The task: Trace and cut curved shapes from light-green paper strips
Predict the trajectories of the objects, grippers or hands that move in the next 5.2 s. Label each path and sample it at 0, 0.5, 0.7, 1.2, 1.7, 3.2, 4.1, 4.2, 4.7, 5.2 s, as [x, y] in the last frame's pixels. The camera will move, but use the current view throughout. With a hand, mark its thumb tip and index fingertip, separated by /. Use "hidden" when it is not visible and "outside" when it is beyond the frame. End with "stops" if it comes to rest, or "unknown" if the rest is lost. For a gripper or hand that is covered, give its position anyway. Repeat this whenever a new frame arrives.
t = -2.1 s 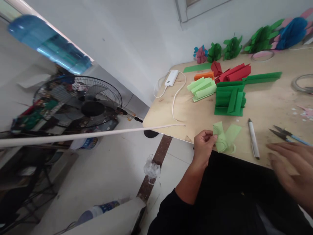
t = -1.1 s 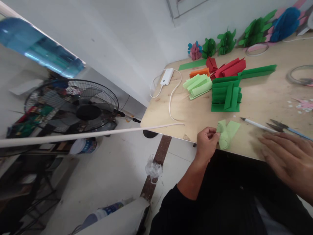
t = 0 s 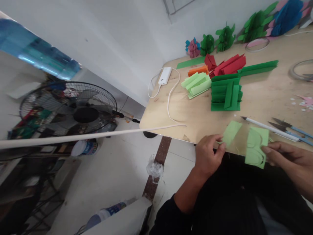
light-green paper template with curved cutouts: [256, 148] [254, 143] [254, 142] [241, 149] [227, 143] [242, 139] [244, 139] [245, 139] [242, 136] [240, 135]
plain light-green folded paper strip: [231, 133] [236, 131] [236, 128] [236, 128] [236, 128] [236, 128] [234, 127] [234, 127] [232, 126] [231, 125]
left hand: [226, 145]/[226, 139] [238, 149]/[236, 144] [231, 145]/[234, 140] [239, 148]/[233, 141] [226, 142]/[221, 139] [234, 149]/[234, 146] [233, 142]/[234, 140] stops

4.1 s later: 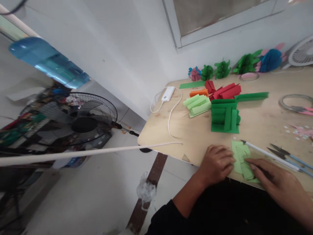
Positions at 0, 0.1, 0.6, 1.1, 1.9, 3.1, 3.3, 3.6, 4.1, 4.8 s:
light-green paper template with curved cutouts: [246, 163] [246, 163] [243, 160] [241, 158] [239, 156] stops
right hand: [250, 169]/[246, 163] [250, 169]/[245, 163] [247, 164]/[244, 161] [245, 161]/[242, 158] [242, 158]/[240, 155] stops

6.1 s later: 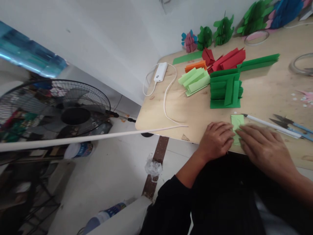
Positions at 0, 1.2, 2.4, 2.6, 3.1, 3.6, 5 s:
white pen: [271, 125] [271, 125] [271, 125] [271, 125] [271, 125] [271, 125] [252, 118]
left hand: [234, 140]/[234, 136] [233, 139]/[232, 137] [226, 143]/[229, 139] [226, 143]/[229, 139] [227, 141]/[229, 136] [234, 139]/[234, 129] [233, 139]/[234, 129]
right hand: [242, 143]/[234, 132] [242, 142]/[233, 130] [240, 142]/[233, 132] [240, 142]/[232, 131] [239, 142]/[233, 131] [240, 142]/[233, 131] [274, 117]/[263, 111]

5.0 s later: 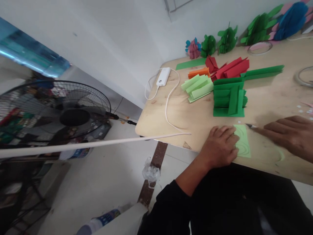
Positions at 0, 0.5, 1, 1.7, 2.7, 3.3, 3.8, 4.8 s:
white pen: [255, 128] hidden hidden [268, 131] [265, 132] [265, 133] [267, 135] [272, 142]

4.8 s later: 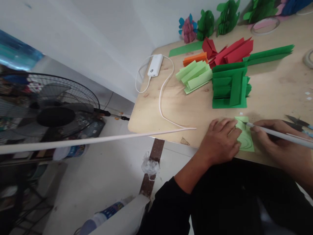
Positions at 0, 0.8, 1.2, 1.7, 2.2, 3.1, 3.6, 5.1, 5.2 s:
white pen: [281, 135] [280, 134] [280, 136] [281, 141] [282, 146] [284, 145] [278, 144] [280, 144] [281, 144]
right hand: [255, 129]/[256, 127] [253, 128]/[254, 126] [255, 131]/[256, 128] [256, 134]/[257, 131] [257, 137]/[258, 134] [260, 138]/[259, 136] [250, 137]/[249, 134] [252, 137]/[251, 134] [253, 137]/[252, 135]

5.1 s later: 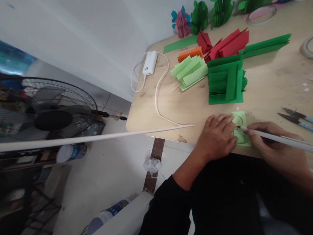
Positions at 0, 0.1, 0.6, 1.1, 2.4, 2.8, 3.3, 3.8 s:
white pen: [276, 138] [278, 138] [281, 136] [282, 134] [271, 154] [268, 154] stops
right hand: [249, 132]/[248, 129] [249, 132]/[249, 129] [254, 131]/[255, 129] [258, 129]/[257, 126] [254, 141]/[246, 132] [253, 141]/[246, 132] stops

